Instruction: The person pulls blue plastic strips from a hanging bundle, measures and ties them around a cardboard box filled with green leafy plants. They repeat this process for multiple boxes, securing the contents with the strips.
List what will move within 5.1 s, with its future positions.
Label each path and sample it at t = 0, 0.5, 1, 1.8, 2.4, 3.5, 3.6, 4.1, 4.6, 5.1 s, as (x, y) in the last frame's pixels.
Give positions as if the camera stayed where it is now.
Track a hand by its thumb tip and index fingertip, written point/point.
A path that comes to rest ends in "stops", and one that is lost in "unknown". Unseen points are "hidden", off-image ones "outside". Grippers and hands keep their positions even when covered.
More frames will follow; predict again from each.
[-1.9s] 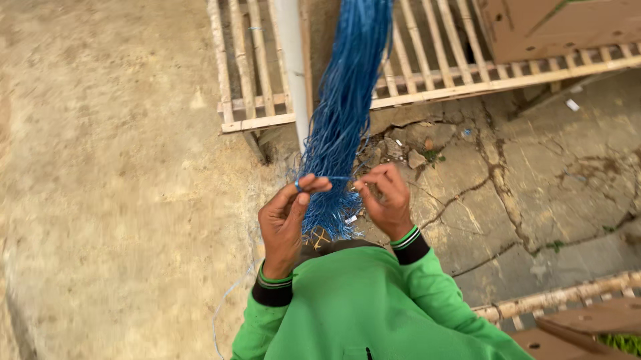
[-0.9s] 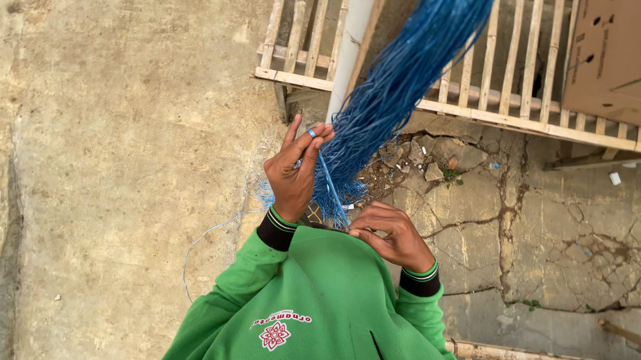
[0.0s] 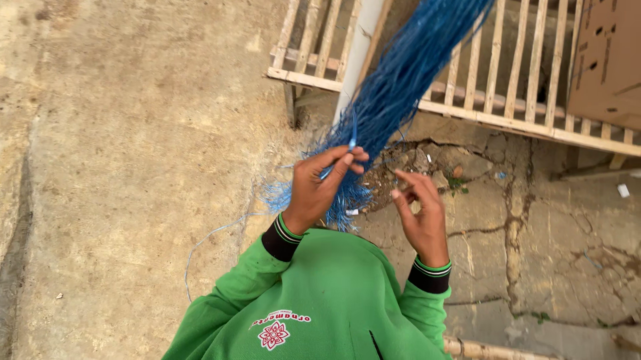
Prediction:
blue plastic strip: (353, 143) (378, 202) (408, 207) (377, 208) (378, 194) (372, 210) (371, 209) (372, 211) (378, 215) (405, 210)
left hand: (350, 158)/(359, 149) (383, 212)/(382, 210) (343, 202)/(347, 213) (373, 211)/(376, 211) (362, 213)/(364, 206) (365, 210)/(368, 205) (363, 209)/(370, 198) (366, 212)/(371, 208) (367, 217)/(371, 210) (370, 213)/(376, 203)
right hand: (393, 193)/(398, 171) (388, 199)/(388, 196) (527, 210)/(522, 211) (394, 208)/(397, 193) (399, 208)/(405, 198) (385, 217)/(394, 212) (385, 218)/(392, 213) (381, 221)/(388, 219) (410, 226)/(399, 228) (406, 215)/(396, 191)

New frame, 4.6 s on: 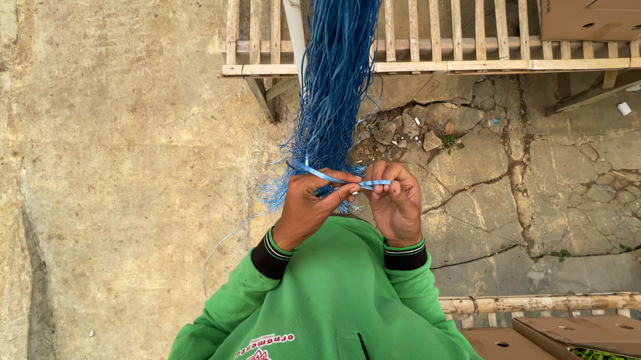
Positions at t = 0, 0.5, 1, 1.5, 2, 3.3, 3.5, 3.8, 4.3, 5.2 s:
blue plastic strip: (363, 184) (388, 172) (390, 160) (386, 183) (357, 187) (438, 206) (472, 218) (383, 192) (401, 182) (398, 152)
left hand: (353, 188)/(356, 180) (354, 183)/(357, 172) (345, 178)/(346, 166) (299, 168)/(299, 160) (255, 150)/(251, 141) (240, 134)/(240, 129) (274, 138)/(276, 129) (365, 188)/(375, 179) (338, 164)/(337, 180) (298, 104)/(303, 112)
right hand: (395, 186)/(387, 191) (390, 177)/(375, 156) (428, 166)/(406, 165) (524, 202)/(521, 206) (541, 241)/(542, 238) (614, 297)/(600, 287) (564, 233)/(547, 225) (397, 197)/(385, 196) (464, 197)/(452, 204) (495, 199)/(475, 204)

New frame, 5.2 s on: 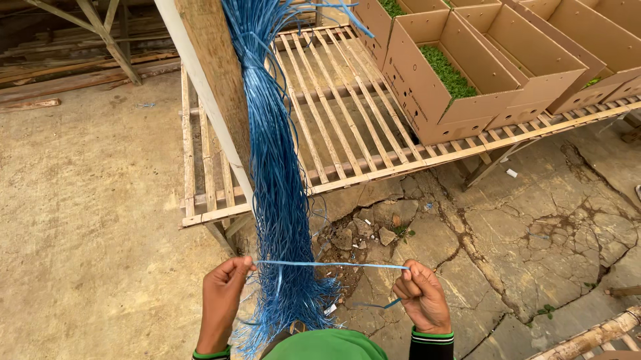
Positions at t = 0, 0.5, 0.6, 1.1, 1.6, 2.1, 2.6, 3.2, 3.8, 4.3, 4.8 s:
blue plastic strip: (335, 264) (326, 296) (311, 306) (296, 322) (313, 319) (354, 309) (323, 294) (303, 323) (336, 308) (285, 311) (303, 307)
left hand: (248, 260)/(253, 267) (324, 301)/(325, 268) (314, 290)/(319, 271) (264, 299)/(307, 284) (212, 297)/(253, 307) (312, 310)/(335, 347) (330, 312)/(343, 329) (318, 303)/(329, 302) (310, 315)/(313, 320) (244, 288)/(252, 282) (291, 318)/(297, 321)
right hand: (415, 266)/(407, 277) (337, 301)/(329, 310) (328, 312)/(321, 325) (330, 309)/(327, 325) (359, 288)/(356, 298) (383, 277)/(376, 271) (341, 298)/(331, 290) (335, 321)/(332, 327) (369, 299)/(367, 311) (341, 315)/(345, 321) (325, 306)/(325, 314)

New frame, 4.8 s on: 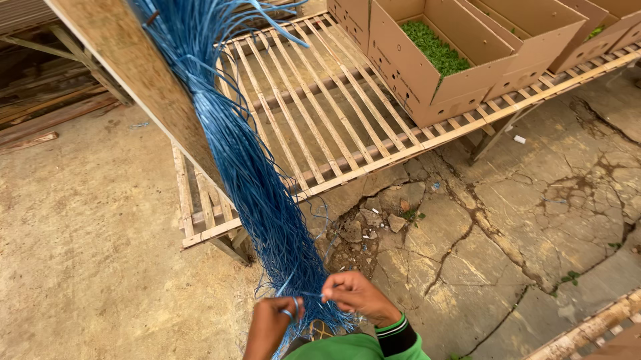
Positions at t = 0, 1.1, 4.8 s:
blue plastic strip: (306, 295) (266, 292) (251, 309)
left hand: (297, 307)/(303, 309) (227, 272)/(234, 267) (262, 296)/(262, 304)
right hand: (326, 292)/(327, 301) (305, 304)/(310, 316) outside

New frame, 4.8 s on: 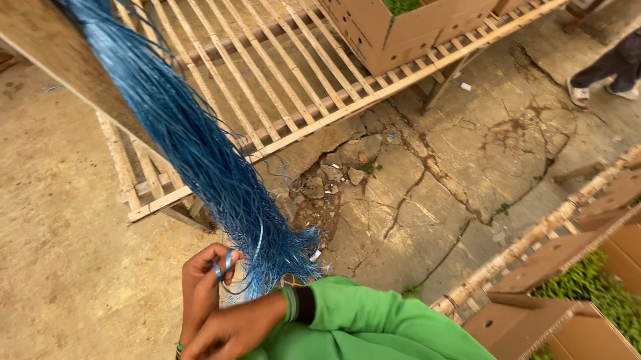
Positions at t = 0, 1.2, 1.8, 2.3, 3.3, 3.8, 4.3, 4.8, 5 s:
blue plastic strip: (224, 268) (219, 260) (217, 250) (214, 261) (215, 267) (215, 272) (228, 253) (250, 239) (259, 235)
left hand: (235, 255)/(235, 263) (225, 253)/(227, 237) (223, 268)/(212, 238) (218, 265)/(218, 247) (224, 275)/(220, 255) (209, 273)/(217, 260) (212, 271)/(216, 261) (230, 270)/(231, 264) (233, 272)/(236, 266)
right hand: outside (231, 261)/(228, 248) (225, 256)/(224, 249) (226, 260)/(225, 253) (222, 278)/(227, 269) (222, 280)/(226, 272) (226, 265)/(224, 258) (236, 251)/(232, 252) (253, 234)/(242, 245)

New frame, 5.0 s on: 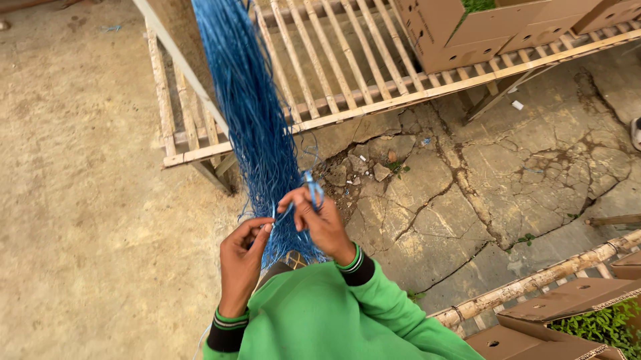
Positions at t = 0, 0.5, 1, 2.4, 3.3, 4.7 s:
blue plastic strip: (301, 198) (312, 200) (296, 214) (279, 227) (277, 233) (265, 250)
left hand: (270, 228)/(273, 223) (272, 224)/(275, 210) (286, 225)/(290, 220) (272, 227)/(270, 213) (241, 244)/(249, 236) (228, 247)/(233, 256)
right hand: (297, 197)/(283, 205) (316, 192)/(302, 211) (303, 212)/(295, 232) (301, 229)/(297, 227) (309, 216)/(306, 216) (284, 227)/(282, 226)

